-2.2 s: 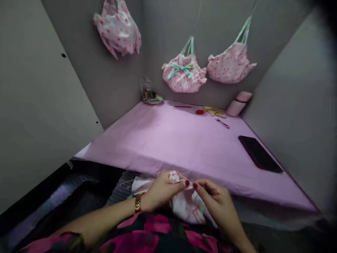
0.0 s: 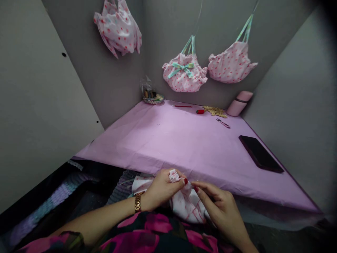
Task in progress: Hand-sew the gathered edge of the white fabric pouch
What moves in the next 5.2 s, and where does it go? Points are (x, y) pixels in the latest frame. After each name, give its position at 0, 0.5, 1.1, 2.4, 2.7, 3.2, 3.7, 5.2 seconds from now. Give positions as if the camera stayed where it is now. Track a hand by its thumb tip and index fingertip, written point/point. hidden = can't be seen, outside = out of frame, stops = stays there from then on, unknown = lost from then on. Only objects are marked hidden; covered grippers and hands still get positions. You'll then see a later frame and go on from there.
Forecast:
right hand: (198, 189)/(190, 185) (199, 191)/(188, 184) (197, 190)/(187, 183) (196, 190)/(187, 182) (196, 190)/(187, 183) (194, 189)/(188, 178) (194, 191)/(186, 187) (194, 191)/(188, 190)

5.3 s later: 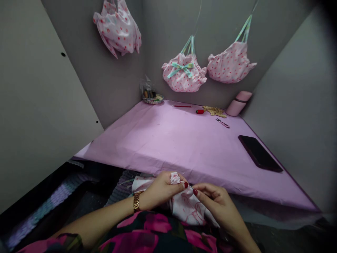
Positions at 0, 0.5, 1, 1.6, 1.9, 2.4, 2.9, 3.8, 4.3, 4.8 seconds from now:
white fabric pouch with pink dots: (185, 204) (186, 206) (186, 207) (183, 204) (184, 201) (183, 197) (183, 196) (183, 197) (182, 197) (184, 199)
sewing needle with red thread: (191, 187) (193, 191) (193, 191) (186, 182) (198, 184) (218, 181) (238, 179) hidden hidden hidden
left hand: (188, 185)/(188, 187) (190, 190)/(190, 191) (192, 191)/(190, 193) (188, 185)/(185, 187) (185, 179)/(181, 182) (181, 176)/(179, 172) (180, 175)/(178, 170) (180, 176)/(178, 171) (177, 177)/(178, 170) (183, 178)/(182, 174)
right hand: (194, 191)/(188, 191) (196, 196)/(191, 193) (194, 194)/(193, 197) (189, 184)/(186, 186) (202, 187)/(200, 189) unknown

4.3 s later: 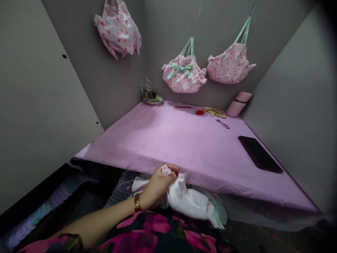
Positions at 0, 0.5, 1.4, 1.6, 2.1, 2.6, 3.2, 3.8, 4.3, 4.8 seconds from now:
left hand: (177, 177)/(178, 170) (183, 179)/(182, 175) (185, 181)/(182, 177) (185, 182)/(182, 177) (185, 181)/(183, 177) (185, 183)/(183, 178) (186, 184)/(183, 178) stops

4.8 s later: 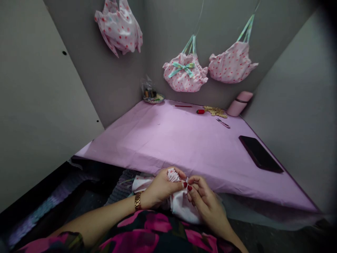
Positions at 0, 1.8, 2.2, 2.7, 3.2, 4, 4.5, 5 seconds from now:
sewing needle with red thread: (187, 183) (185, 179) (222, 182) hidden hidden (206, 178) (191, 181) (188, 182)
left hand: (188, 184)/(183, 178) (184, 179)/(179, 175) (185, 180)/(179, 177) (182, 177)/(177, 174) (184, 178)/(179, 175) (185, 181)/(180, 176) stops
right hand: (190, 186)/(187, 185) (187, 182)/(185, 177) (222, 182)/(224, 188) unknown

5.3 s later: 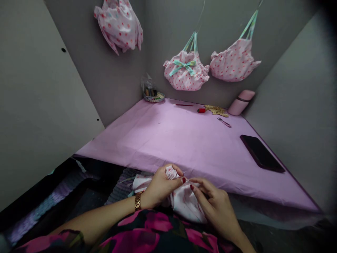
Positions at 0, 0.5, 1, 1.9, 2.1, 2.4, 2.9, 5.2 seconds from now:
right hand: (194, 187)/(188, 180) (194, 187)/(185, 185) (193, 187)/(185, 186) stops

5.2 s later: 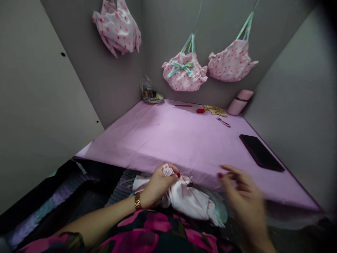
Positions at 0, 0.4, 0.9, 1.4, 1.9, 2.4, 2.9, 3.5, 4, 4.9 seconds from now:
sewing needle with red thread: hidden (195, 176) (195, 178) (195, 180) (195, 182) (189, 181) stops
left hand: (180, 178)/(177, 173) (183, 178)/(179, 175) (180, 177)/(177, 173) (182, 177)/(178, 174) (185, 179)/(179, 175) (184, 178)/(178, 175) (184, 178)/(179, 176) (184, 181)/(181, 178) stops

